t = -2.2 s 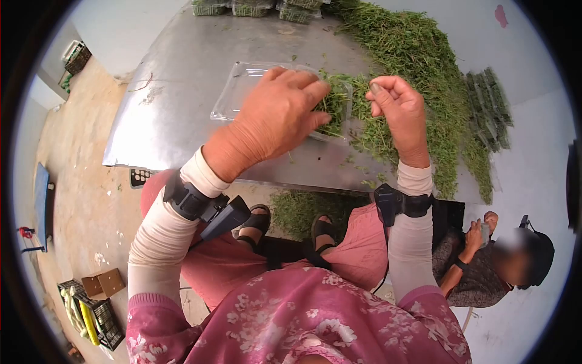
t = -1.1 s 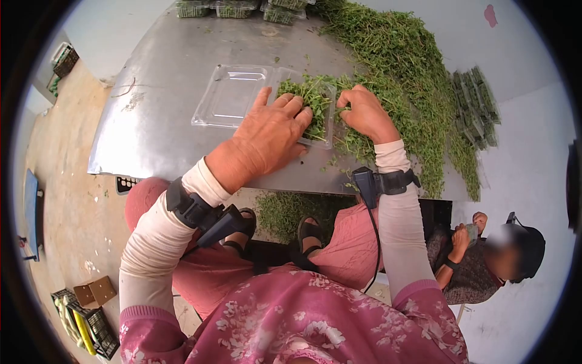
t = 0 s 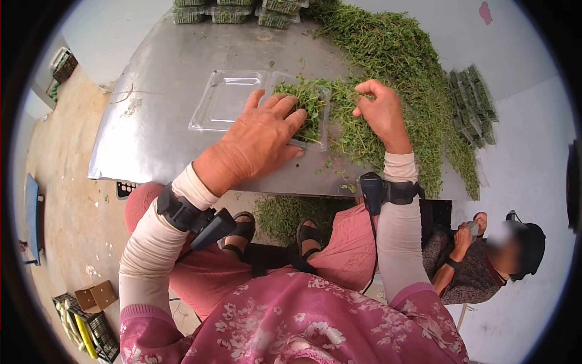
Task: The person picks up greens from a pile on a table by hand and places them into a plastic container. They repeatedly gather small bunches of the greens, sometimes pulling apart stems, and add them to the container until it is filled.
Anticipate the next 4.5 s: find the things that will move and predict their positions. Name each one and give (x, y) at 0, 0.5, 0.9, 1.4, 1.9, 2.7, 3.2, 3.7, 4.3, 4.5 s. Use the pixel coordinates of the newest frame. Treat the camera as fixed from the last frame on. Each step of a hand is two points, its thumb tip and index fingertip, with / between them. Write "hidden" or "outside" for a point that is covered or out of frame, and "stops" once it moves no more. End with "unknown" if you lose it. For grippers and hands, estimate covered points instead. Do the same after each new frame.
small leafy green sprig: (362, 96) (353, 94) (322, 106) (314, 111) (309, 104) (290, 107) (295, 108) hidden hidden hidden
left hand: (294, 150)/(302, 111) (297, 139)/(301, 108) (299, 124)/(294, 113) (300, 125)/(295, 118) (293, 107)/(285, 109) (282, 110)/(274, 111) (286, 116)/(285, 111) (290, 133)/(287, 122) stops
right hand: (359, 98)/(357, 89) (352, 100)/(348, 92) (323, 113)/(320, 103) (320, 115)/(316, 105) (316, 113)/(318, 104) (372, 86)/(372, 85) (368, 92)/(370, 93) (361, 91)/(364, 95) (354, 96)/(360, 87) (347, 102)/(354, 84)

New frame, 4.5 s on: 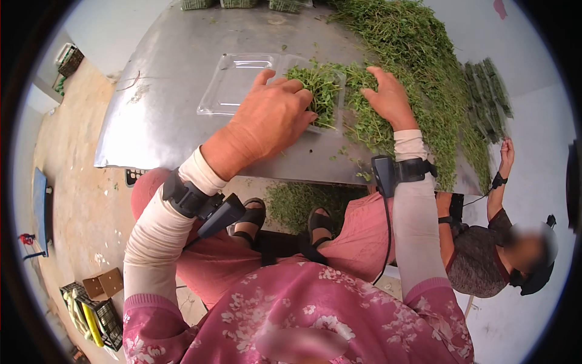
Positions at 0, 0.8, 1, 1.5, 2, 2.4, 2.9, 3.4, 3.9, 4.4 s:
long thin green stem: hidden (371, 70) (361, 67) (324, 84) (325, 83) (327, 78) hidden hidden hidden hidden
left hand: (307, 116)/(301, 105) (306, 115)/(301, 106) (304, 115)/(302, 104) (302, 93)/(305, 81) (299, 87)/(301, 80) (303, 87)/(301, 84) (289, 70)/(283, 69) (295, 89)/(291, 85) (287, 85)/(286, 85) (295, 83)/(286, 87)
right hand: (364, 87)/(370, 69) (378, 80)/(379, 78) (372, 80)/(373, 79) (346, 89)/(348, 83) (349, 86)/(352, 80) (350, 82)/(352, 77) (371, 75)/(373, 72) (368, 72)/(368, 73) stops

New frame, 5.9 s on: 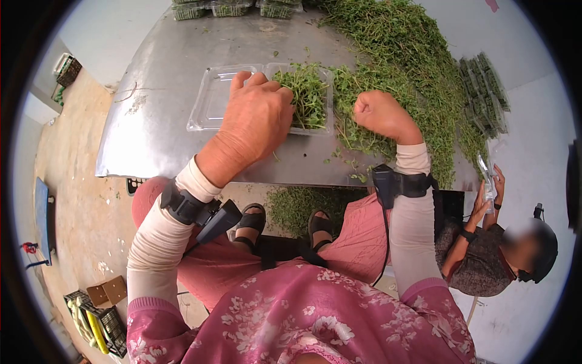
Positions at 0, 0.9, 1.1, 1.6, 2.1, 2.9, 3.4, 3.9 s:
thin green sprig: hidden (363, 82) (351, 73) (314, 93) (305, 107) hidden hidden hidden
small bunch of leafy greens: hidden hidden hidden hidden hidden hidden (346, 111) (346, 88)
left hand: (286, 108)/(281, 107) (288, 103)/(283, 102) (288, 99)/(283, 97) (287, 99)/(283, 96) (290, 107)/(292, 94) (304, 139)/(311, 106) (300, 138)/(307, 111) (306, 142)/(308, 113)
right hand: (357, 116)/(363, 116) (365, 84)/(366, 81) (359, 77)/(363, 74) (327, 96)/(330, 91) (319, 109)/(316, 106) (355, 109)/(361, 109) (348, 119)/(357, 118) (352, 95)/(354, 97)

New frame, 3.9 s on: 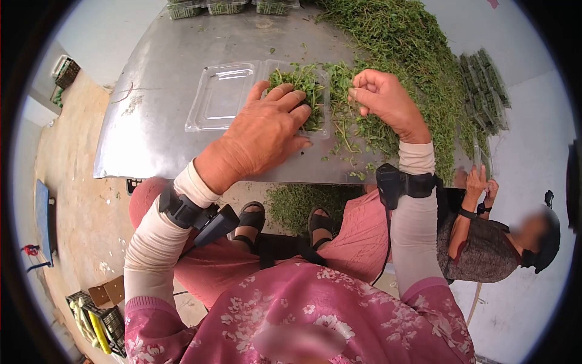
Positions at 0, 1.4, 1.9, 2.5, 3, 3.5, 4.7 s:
small bunch of leafy greens: (344, 84) (317, 80) (311, 82) (305, 87) (301, 95) stops
left hand: (303, 140)/(304, 110) (293, 113)/(294, 95) (292, 113)/(293, 95) (294, 112)/(292, 99) (288, 114)/(291, 98) stops
right hand: (350, 91)/(352, 93) (324, 88)/(325, 81) (319, 92)/(322, 84) (313, 99)/(316, 91) (308, 105)/(311, 97) stops

